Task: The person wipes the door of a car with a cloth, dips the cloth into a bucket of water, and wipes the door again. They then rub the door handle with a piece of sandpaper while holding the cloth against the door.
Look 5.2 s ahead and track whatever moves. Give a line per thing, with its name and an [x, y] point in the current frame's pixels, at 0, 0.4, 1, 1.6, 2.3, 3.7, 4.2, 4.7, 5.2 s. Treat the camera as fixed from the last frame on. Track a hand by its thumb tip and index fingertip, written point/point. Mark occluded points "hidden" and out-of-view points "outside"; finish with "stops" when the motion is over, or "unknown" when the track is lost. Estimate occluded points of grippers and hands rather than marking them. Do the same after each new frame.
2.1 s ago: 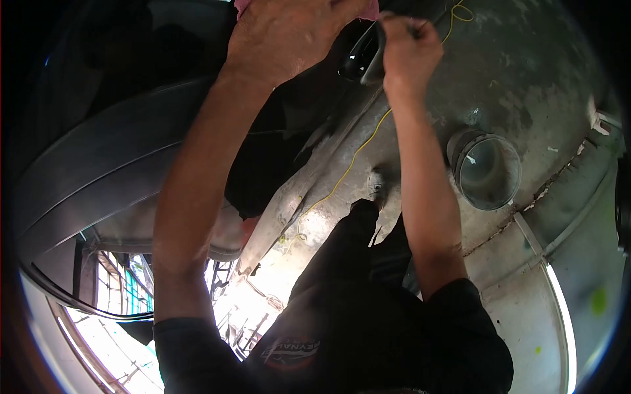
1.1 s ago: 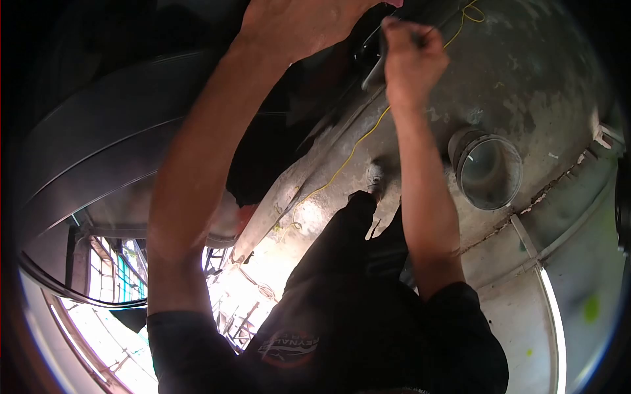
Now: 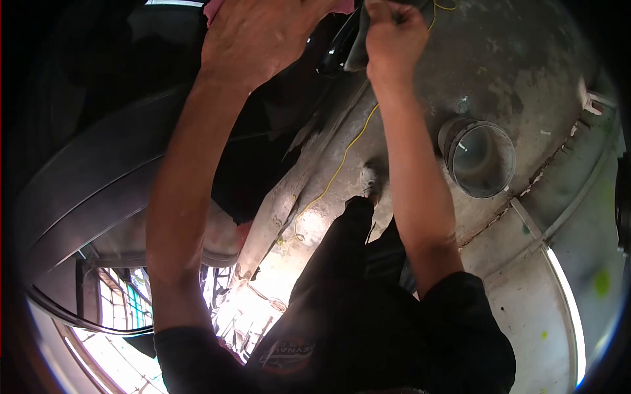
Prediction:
pink cloth: [340, 5] outside outside outside outside outside outside outside outside
folded grey sandpaper: [359, 43] [365, 40] [362, 37] [366, 35] [417, 11] hidden hidden outside outside
right hand: [374, 0]/[375, 12] outside/[382, 8] outside/[381, 7] outside/[383, 4] outside [405, 11]/outside [391, 14]/outside [398, 11]/outside [391, 11]/outside

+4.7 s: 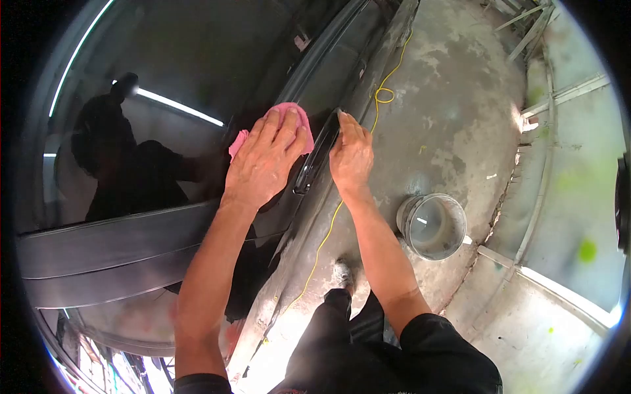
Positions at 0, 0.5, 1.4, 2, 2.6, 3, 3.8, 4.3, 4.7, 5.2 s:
folded grey sandpaper: [340, 116] [346, 124] [354, 136] [334, 144] [335, 142] [336, 143] [335, 139] [332, 138] [336, 133] [328, 146]
right hand: [340, 140]/[344, 111] [335, 139]/[340, 110] [364, 125]/[365, 117] [341, 114]/[343, 120] [344, 112]/[345, 117] [343, 116]/[344, 118] [345, 110]/[345, 114] [342, 110]/[344, 114] [343, 107]/[344, 111] [336, 118]/[338, 122]

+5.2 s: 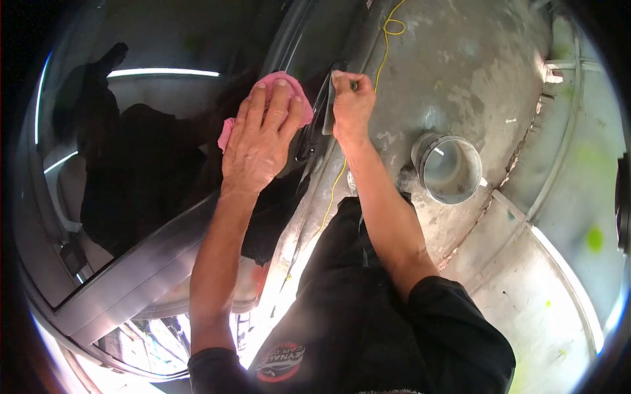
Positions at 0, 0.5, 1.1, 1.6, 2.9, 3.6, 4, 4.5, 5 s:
folded grey sandpaper: [329, 106] [336, 104] [338, 102] [342, 93] [340, 93] [338, 95] [340, 90] [330, 106] [344, 93]
right hand: [336, 75]/[339, 79] [346, 71]/[347, 76] [343, 73]/[346, 76] [350, 64]/[350, 67] [349, 63]/[345, 69] [343, 61]/[346, 65] [343, 64]/[343, 69] [334, 79]/[339, 82] [354, 62]/[353, 68]

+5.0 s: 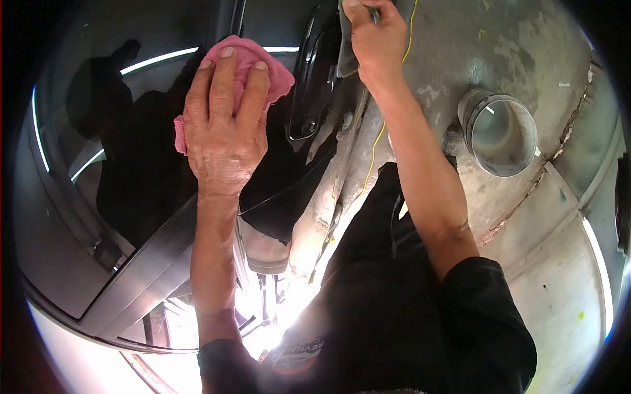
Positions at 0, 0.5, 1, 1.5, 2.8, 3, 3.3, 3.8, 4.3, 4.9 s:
folded grey sandpaper: [346, 43] [329, 92] [336, 62] [324, 81] [327, 66] [330, 56] [326, 60] [330, 55] [335, 53] [381, 49]
right hand: outside/[351, 8] [325, 58]/[334, 60] [335, 25]/[339, 36] [316, 52]/[324, 52] [323, 20]/[328, 29] [325, 8]/[330, 16] [321, 14]/[322, 21] [330, 5]/[328, 14] [333, 3]/[333, 9] [391, 28]/[385, 28]

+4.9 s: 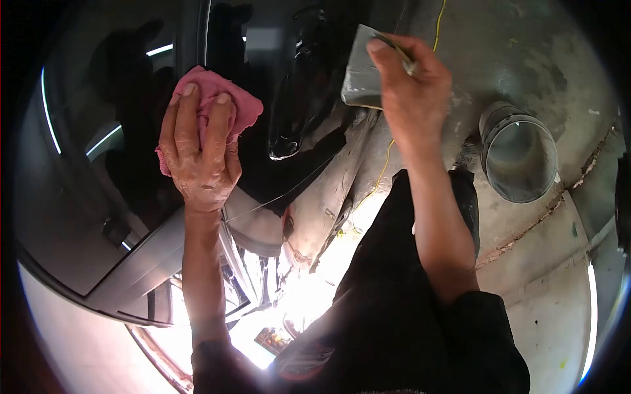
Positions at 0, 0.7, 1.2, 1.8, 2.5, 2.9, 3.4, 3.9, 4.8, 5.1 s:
pink cloth: [208, 108] [286, 63] [428, 185] [389, 196] [183, 94] [188, 89] [188, 94] [185, 107] stops
folded grey sandpaper: [367, 71] [478, 131] [433, 156] [404, 166] [317, 44] [310, 48] [313, 41] [322, 32] [320, 31] [314, 34]
left hand: [231, 120]/[229, 93] [345, 78]/[349, 43] [429, 183]/[428, 174] [378, 182]/[377, 174] [217, 108]/[207, 84] [222, 106]/[209, 86] [219, 111]/[207, 91] [225, 115]/[213, 101] [229, 111]/[221, 103] [229, 109]/[220, 103]
right hand: [378, 46]/[375, 44] [487, 122]/[488, 115] [444, 165]/[451, 152] [395, 176]/[397, 155] [313, 50]/[318, 25] [304, 55]/[315, 30] [319, 54]/[315, 21] [332, 36]/[308, 14] [337, 30]/[304, 14] [323, 25]/[292, 18]

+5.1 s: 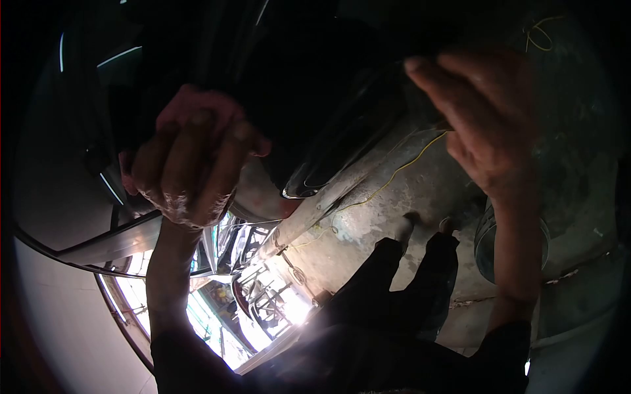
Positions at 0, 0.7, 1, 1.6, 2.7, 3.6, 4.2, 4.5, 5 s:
folded grey sandpaper: [424, 102] [419, 120] [439, 105] [444, 112] [423, 96] [448, 109] [452, 97] [439, 101] [432, 99]
left hand: [255, 136]/[245, 133] [244, 151]/[237, 114] [243, 151]/[233, 113] [239, 137]/[250, 142] [243, 123]/[248, 125] [239, 141]/[236, 119] [237, 139]/[232, 113] [241, 133]/[242, 110] [239, 135]/[243, 109]
right hand: [440, 90]/[409, 59] [404, 106]/[419, 92] [414, 93]/[428, 83] [444, 109]/[426, 77] [456, 108]/[399, 65] [424, 97]/[435, 93] [416, 89]/[438, 84] [411, 88]/[423, 83] [393, 93]/[419, 89]

